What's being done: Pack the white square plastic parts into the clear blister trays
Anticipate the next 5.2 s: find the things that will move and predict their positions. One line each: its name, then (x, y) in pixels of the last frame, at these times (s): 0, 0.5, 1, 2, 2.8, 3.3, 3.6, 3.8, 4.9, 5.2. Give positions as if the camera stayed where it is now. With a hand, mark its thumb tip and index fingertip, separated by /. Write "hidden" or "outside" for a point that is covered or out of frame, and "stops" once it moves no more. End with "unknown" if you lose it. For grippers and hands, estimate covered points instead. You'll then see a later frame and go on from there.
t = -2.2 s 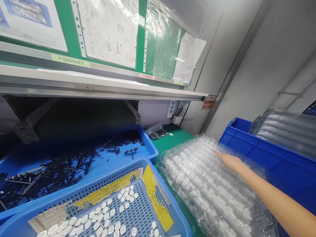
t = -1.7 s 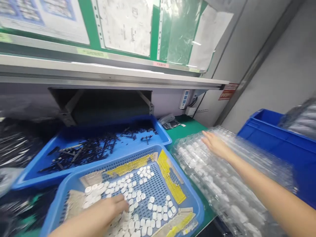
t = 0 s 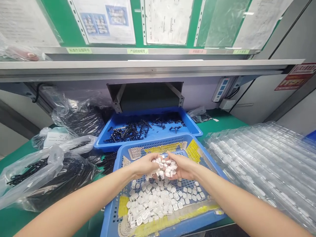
handful of white square plastic parts: (165, 167) (168, 166) (167, 169) (165, 163) (163, 163) (164, 162) (172, 154) (186, 148) (187, 144) (188, 143)
few white square plastic parts: hidden hidden hidden hidden hidden hidden (155, 161) (158, 159) (166, 153) (165, 150)
left hand: (159, 169)/(163, 163) (168, 174)/(168, 160) (164, 161)/(162, 167) (155, 146)/(163, 154) (160, 151)/(170, 160) (162, 159)/(168, 156) (158, 157)/(160, 155) (161, 163)/(161, 164) (167, 151)/(167, 155) (170, 147)/(168, 152)
right hand: (166, 151)/(164, 161) (170, 149)/(160, 158) (165, 154)/(160, 162) (168, 158)/(165, 159) (159, 168)/(159, 165) (159, 169)/(161, 165) (167, 151)/(168, 154) (183, 138)/(182, 140) (186, 136)/(186, 138) (186, 136)/(187, 138)

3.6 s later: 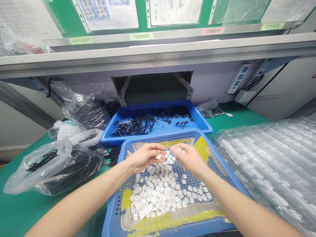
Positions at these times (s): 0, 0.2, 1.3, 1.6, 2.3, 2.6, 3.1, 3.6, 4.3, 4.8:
handful of white square plastic parts: (177, 151) (193, 146) (195, 140) (195, 140) (193, 141) (192, 139) (241, 134) (239, 138) hidden hidden
few white square plastic parts: (159, 157) (162, 154) (171, 149) (170, 146) (175, 155) (178, 157) (190, 149) (199, 148) (194, 148) (193, 147)
left hand: (163, 153)/(165, 151) (166, 159)/(166, 159) (172, 147)/(172, 151) (176, 143)/(173, 147) (179, 153)/(178, 153) (183, 155)/(183, 156) (196, 152)/(191, 153) (210, 152)/(195, 150) (202, 149)/(191, 151) (199, 147)/(191, 150)
right hand: (172, 147)/(173, 151) (190, 134)/(189, 137) (193, 132)/(194, 135) (194, 132)/(195, 134) (191, 133)/(192, 135) (195, 130)/(194, 131) (235, 132)/(235, 132) (244, 141)/(229, 139) unknown

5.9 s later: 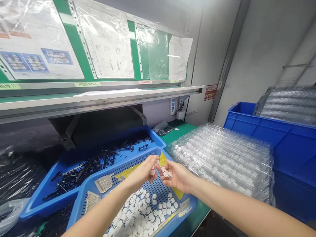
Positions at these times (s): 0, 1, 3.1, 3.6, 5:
few white square plastic parts: (162, 172) (197, 145) hidden hidden hidden
left hand: (157, 155)/(161, 159) (153, 210)/(154, 185) (136, 182)/(138, 180) (143, 182)/(142, 173) (135, 170)/(136, 169)
right hand: (166, 160)/(163, 167) (192, 148)/(192, 149) (147, 169)/(143, 178) (145, 179)/(140, 176) (148, 175)/(139, 174)

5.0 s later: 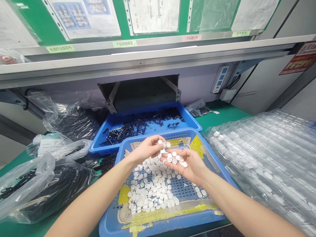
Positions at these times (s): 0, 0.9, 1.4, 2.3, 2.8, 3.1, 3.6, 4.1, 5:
handful of white square plastic parts: (171, 155) (179, 156) (184, 157) (173, 169) (180, 154) (179, 153) (177, 152) (175, 150) (181, 150)
left hand: (165, 145)/(166, 144) (162, 152)/(166, 153) (167, 170)/(166, 173) (168, 152)/(166, 155) (164, 149)/(165, 148) (166, 149)/(167, 149) (176, 147)/(177, 154) (170, 145)/(176, 146) (174, 145)/(173, 145)
right hand: (177, 154)/(168, 150) (178, 146)/(178, 146) (178, 145)/(181, 148) (172, 170)/(174, 173) (177, 147)/(175, 148) (177, 146)/(175, 146) (172, 153)/(174, 148) (176, 152)/(174, 143) (182, 145)/(177, 140)

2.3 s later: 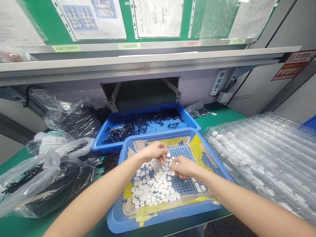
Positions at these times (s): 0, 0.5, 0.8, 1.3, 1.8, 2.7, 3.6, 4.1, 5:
handful of white square plastic parts: (174, 166) (181, 152) (180, 151) (177, 150) (175, 148) (181, 148) (175, 149) (176, 153) (184, 151)
left hand: (169, 150)/(167, 153) (165, 147)/(166, 146) (167, 148)/(168, 147) (176, 146)/(178, 152) (171, 144)/(176, 145) (175, 144)/(174, 143) (168, 140)/(169, 141) (172, 147)/(175, 146) (169, 154)/(170, 157)
right hand: (172, 168)/(174, 170) (178, 145)/(176, 146) (178, 144)/(176, 145) (173, 151)/(174, 146) (177, 150)/(175, 141) (182, 143)/(177, 138) (182, 155)/(174, 141) (175, 146)/(172, 146) (182, 142)/(180, 143)

